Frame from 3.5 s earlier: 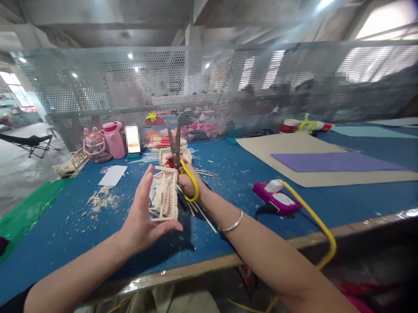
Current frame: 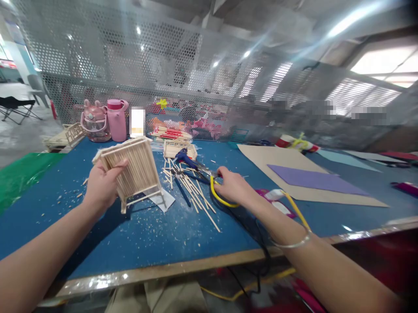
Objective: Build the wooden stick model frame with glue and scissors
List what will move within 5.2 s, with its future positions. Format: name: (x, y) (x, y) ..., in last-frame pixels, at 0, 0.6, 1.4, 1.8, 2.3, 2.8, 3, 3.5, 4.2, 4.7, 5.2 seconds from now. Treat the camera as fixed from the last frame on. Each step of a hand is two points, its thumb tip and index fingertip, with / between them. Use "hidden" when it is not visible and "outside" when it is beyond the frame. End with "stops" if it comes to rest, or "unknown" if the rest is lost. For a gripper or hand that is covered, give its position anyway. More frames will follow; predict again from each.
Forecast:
wooden stick model frame: hidden (160, 192) (170, 180) (170, 178) (156, 181) (157, 186) (156, 185) (158, 181) (146, 166) (158, 176) (156, 179)
blue hot glue gun: (185, 158) (185, 158) (185, 158) (185, 158) (185, 158) (192, 148) (195, 145) (252, 104) (195, 149) (184, 160) (185, 168)
right hand: (215, 184)/(215, 177) (166, 205)/(161, 168) (180, 174)/(176, 171) (179, 175)/(176, 165) (196, 164)/(192, 154) (192, 154)/(193, 150) (190, 152)/(194, 146) (234, 109)/(225, 111) (188, 155)/(180, 150) (174, 168)/(165, 160) (175, 174)/(167, 167)

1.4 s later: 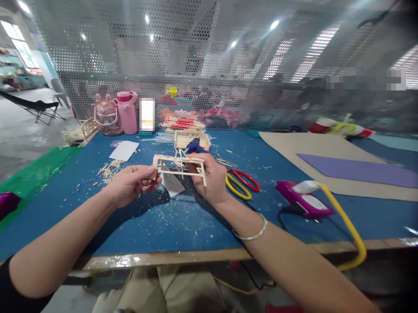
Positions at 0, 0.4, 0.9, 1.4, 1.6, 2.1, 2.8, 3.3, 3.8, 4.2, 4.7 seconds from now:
wooden stick model frame: (180, 169) (180, 167) (166, 171) (167, 176) (166, 175) (168, 171) (154, 155) (167, 165) (164, 168) (166, 169) (168, 170)
blue hot glue gun: (195, 146) (195, 146) (195, 146) (204, 136) (208, 132) (279, 73) (204, 128) (191, 141) (193, 151) (230, 144) (208, 180)
left hand: (157, 167)/(159, 176) (162, 172)/(162, 178) (146, 187)/(148, 190) (153, 193)/(147, 188) (153, 192)/(146, 186) (153, 183)/(155, 170) (150, 160)/(142, 162) (161, 180)/(156, 177) (159, 181)/(161, 158) (164, 177)/(175, 171) (165, 177)/(167, 169)
right hand: (190, 163)/(187, 160) (190, 164)/(186, 154) (209, 154)/(205, 143) (205, 143)/(206, 140) (203, 141)/(208, 135) (255, 86)/(244, 90) (199, 141)/(190, 137) (183, 155)/(174, 148) (184, 162)/(176, 156) (227, 145)/(218, 155) (201, 185)/(202, 189)

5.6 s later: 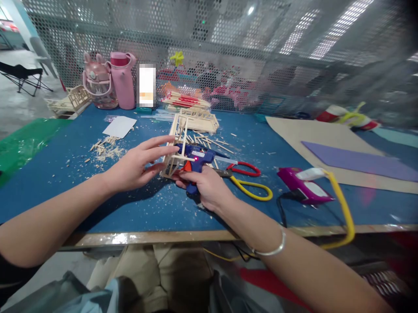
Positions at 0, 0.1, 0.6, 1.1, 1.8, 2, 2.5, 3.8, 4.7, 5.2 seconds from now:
blue hot glue gun: (198, 159) (198, 159) (215, 167) (207, 175) (208, 174) (209, 174) (209, 174) (226, 116) (205, 126) (205, 126)
left hand: (163, 164)/(180, 148) (164, 165)/(179, 151) (164, 158)/(173, 147) (161, 156)/(177, 146) (162, 157)/(178, 148) (162, 157)/(179, 148) (162, 156)/(178, 148) (162, 159)/(177, 146) (162, 165)/(174, 155) (165, 165)/(176, 153)
right hand: (176, 173)/(175, 167) (176, 173)/(175, 167) (211, 171)/(205, 179) (204, 180)/(208, 189) (206, 179)/(209, 187) (207, 178)/(208, 184) (206, 179)/(207, 185) (222, 123)/(226, 106) (176, 173)/(170, 169) (172, 171)/(171, 174)

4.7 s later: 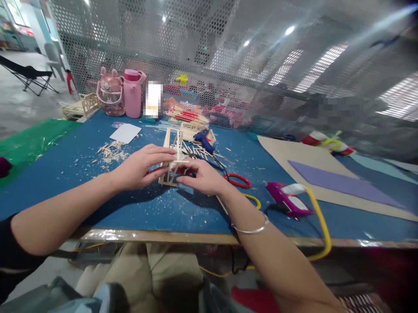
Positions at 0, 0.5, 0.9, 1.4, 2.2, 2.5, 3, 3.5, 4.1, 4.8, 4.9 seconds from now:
wooden stick model frame: (171, 157) (171, 158) (172, 157) (173, 157) (175, 156) (174, 156) (178, 157) (174, 157) (180, 148) (153, 157) (153, 156)
left hand: (166, 169)/(177, 161) (169, 170)/(179, 160) (168, 168)/(181, 160) (168, 169)/(183, 160) (167, 169)/(183, 161) (166, 169)/(183, 161) (165, 167)/(185, 152) (159, 164)/(174, 136) (167, 162)/(168, 128) (140, 169)/(159, 162) (138, 166)/(157, 159)
right hand: (177, 178)/(171, 174) (173, 177)/(172, 179) (174, 177)/(171, 180) (175, 177)/(171, 180) (175, 177)/(167, 178) (175, 177)/(167, 178) (197, 164)/(187, 163) (173, 161)/(176, 163) (183, 116)/(185, 127) (210, 145)/(212, 144) (214, 153)/(215, 153)

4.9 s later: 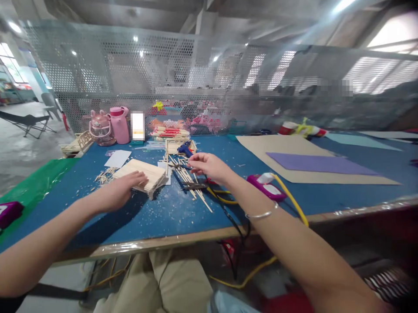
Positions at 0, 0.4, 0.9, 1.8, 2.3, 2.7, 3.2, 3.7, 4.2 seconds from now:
wooden stick model frame: (140, 176) (139, 178) (139, 178) (149, 178) (143, 180) (144, 180) (141, 186) (137, 185) (136, 178)
gray-white sandpaper sheet: (165, 172) (165, 172) (165, 172) (165, 172) (165, 172) (165, 172) (165, 172) (165, 181) (161, 161)
left hand: (129, 187)/(145, 177) (135, 190)/(132, 202) (116, 157)/(116, 145) (144, 174)/(144, 161) (162, 193)/(161, 174) (161, 195)/(160, 173) (146, 202)/(155, 173) (139, 204)/(149, 171) (136, 195)/(146, 163)
right hand: (188, 163)/(189, 163) (160, 203)/(156, 192) (171, 169)/(169, 172) (170, 189)/(171, 187) (164, 185)/(170, 187) (206, 154)/(207, 160) (201, 178)/(194, 170) (170, 179)/(159, 173) (166, 159)/(170, 161)

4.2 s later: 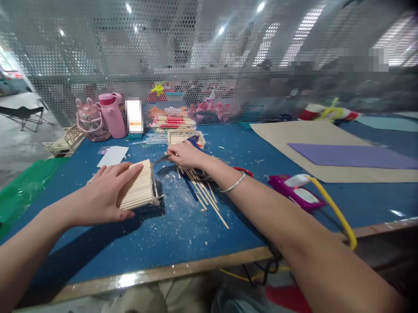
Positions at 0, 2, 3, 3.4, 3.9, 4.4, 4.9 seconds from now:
scissors with red and yellow handles: (236, 174) (230, 190) (232, 185) stops
gray-white sandpaper sheet: (162, 160) (109, 156) (181, 152) (172, 218) (184, 204) (183, 214) (185, 216)
left hand: (132, 210)/(142, 167) (114, 170)/(117, 175) (142, 206)/(149, 191) (144, 202)/(149, 190) (143, 202)/(148, 190) (139, 208)/(149, 201) (138, 208)/(149, 201)
right hand: (168, 158)/(173, 161) (248, 197)/(229, 183) (184, 165)/(181, 161) (165, 198)/(171, 202) (176, 182)/(188, 190) (166, 200)/(168, 191) (172, 204)/(158, 195)

